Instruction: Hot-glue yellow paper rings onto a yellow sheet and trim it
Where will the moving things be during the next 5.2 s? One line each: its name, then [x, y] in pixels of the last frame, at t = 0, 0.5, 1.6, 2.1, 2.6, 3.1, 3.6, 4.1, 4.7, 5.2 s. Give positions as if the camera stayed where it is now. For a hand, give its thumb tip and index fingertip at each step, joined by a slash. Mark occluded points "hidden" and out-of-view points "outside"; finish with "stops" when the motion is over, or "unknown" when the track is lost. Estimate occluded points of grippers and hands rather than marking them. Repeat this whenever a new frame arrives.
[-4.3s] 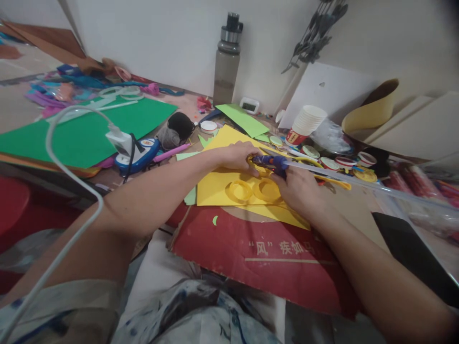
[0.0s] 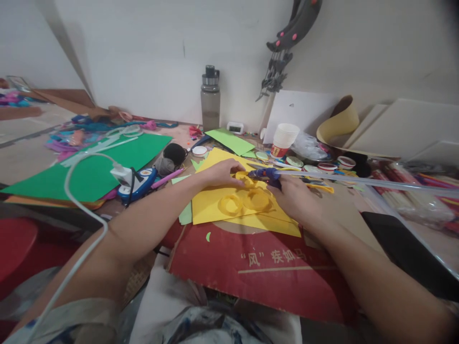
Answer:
blue hot glue gun: [268, 176] [268, 175] [283, 166] [283, 160] [289, 167] [296, 164] [291, 166] [292, 166] [290, 173] [289, 173]
yellow sheet with paper rings: [245, 196] [245, 196] [231, 197] [233, 198] [230, 198] [237, 199] [238, 197] [238, 196] [237, 197] [237, 192]
left hand: [244, 186]/[245, 174] [244, 187]/[246, 170] [223, 179]/[230, 173] [252, 196]/[241, 177] [231, 167]/[223, 168] [254, 207]/[253, 182] [258, 207]/[254, 187] [258, 206]/[251, 185] [256, 206]/[249, 188] [250, 203]/[250, 186]
right hand: [269, 184]/[268, 183] [269, 184]/[268, 182] [276, 177]/[274, 174] [275, 172]/[275, 169] [278, 177]/[279, 177] [284, 174]/[285, 171] [280, 176]/[278, 170] [280, 176]/[278, 166] [286, 185]/[287, 186] [284, 186]/[285, 187]

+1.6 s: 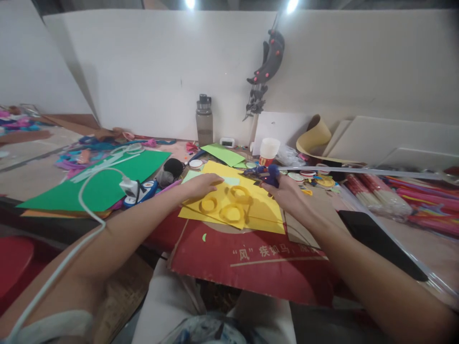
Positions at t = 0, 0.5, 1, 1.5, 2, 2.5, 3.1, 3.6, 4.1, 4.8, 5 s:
blue hot glue gun: [267, 174] [267, 169] [272, 175] [278, 172] [273, 174] [274, 174] [272, 180] [272, 180] [267, 182] [272, 181] [268, 180]
yellow sheet with paper rings: [225, 204] [226, 204] [225, 204] [231, 204] [231, 202] [231, 202] [230, 202] [231, 198] [226, 196] stops
left hand: [217, 188]/[224, 183] [243, 202]/[233, 185] [224, 178]/[218, 179] [245, 211]/[244, 190] [248, 211]/[246, 194] [249, 210]/[242, 192] [247, 210]/[241, 194] [241, 208]/[242, 193] [235, 205]/[239, 190] [238, 205]/[238, 187] [240, 204]/[237, 187]
right hand: [261, 183]/[261, 181] [260, 180]/[261, 177] [264, 184]/[265, 184] [268, 181]/[270, 178] [265, 183]/[264, 178] [265, 183]/[264, 174] [270, 190]/[271, 191] [268, 191]/[270, 192] [267, 192]/[265, 192] [259, 186]/[262, 186] [257, 186]/[260, 186]

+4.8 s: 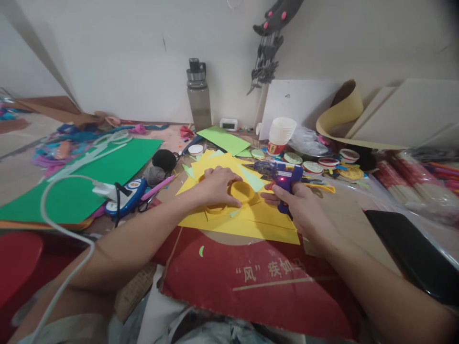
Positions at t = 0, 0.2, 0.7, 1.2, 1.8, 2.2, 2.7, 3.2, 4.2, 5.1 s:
blue hot glue gun: [285, 179] [279, 178] [274, 178] [272, 178] [274, 177] [275, 180] [272, 178] [277, 178] [275, 178] [283, 175]
right hand: [268, 185]/[271, 184] [264, 186]/[269, 183] [261, 187]/[265, 184] [258, 189]/[264, 184] [260, 187]/[266, 183] [259, 187]/[266, 183] [257, 188]/[264, 183] [260, 186]/[266, 182] [260, 186]/[266, 182] [267, 182]/[271, 179]

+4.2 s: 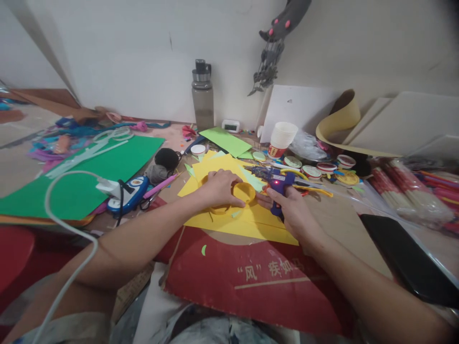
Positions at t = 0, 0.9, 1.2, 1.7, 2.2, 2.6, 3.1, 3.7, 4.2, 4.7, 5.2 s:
blue hot glue gun: [277, 181] [285, 178] [286, 179] [272, 191] [263, 191] [267, 190] [260, 190] [264, 189] stops
right hand: [263, 188]/[267, 184] [269, 184]/[273, 182] [274, 189]/[274, 183] [272, 201]/[273, 201] [264, 200]/[262, 194] [268, 201]/[268, 191] [261, 199]/[260, 192] [266, 199]/[266, 189] [265, 199]/[265, 190] [260, 200]/[259, 198] [265, 198]/[265, 190]

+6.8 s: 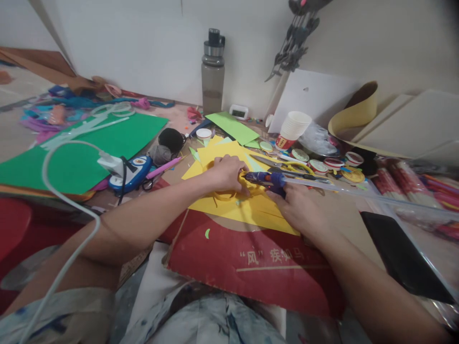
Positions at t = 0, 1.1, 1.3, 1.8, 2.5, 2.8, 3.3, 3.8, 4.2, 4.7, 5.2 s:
blue hot glue gun: [270, 180] [275, 179] [277, 180] [269, 179] [269, 178] [277, 178] [271, 178] [281, 180] [284, 175] [278, 176] [268, 177]
right hand: [269, 190]/[268, 191] [276, 190]/[276, 189] [277, 191]/[278, 188] [268, 189]/[269, 182] [267, 188]/[266, 184] [277, 188]/[276, 185] [271, 189]/[270, 184] [282, 192]/[282, 187] [284, 186]/[283, 187] [280, 187]/[276, 184] [268, 187]/[265, 183]

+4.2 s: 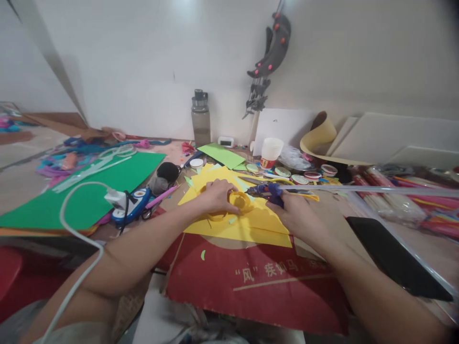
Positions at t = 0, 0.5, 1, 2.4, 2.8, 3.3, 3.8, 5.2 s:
blue hot glue gun: [269, 192] [264, 194] [257, 196] [257, 198] [261, 195] [255, 199] [258, 198] [263, 196]
right hand: [270, 202]/[270, 202] [267, 203]/[264, 200] [257, 204]/[255, 201] [258, 205]/[255, 203] [262, 205]/[260, 205] [256, 207]/[253, 202] [259, 207]/[256, 203] [266, 207]/[263, 202]

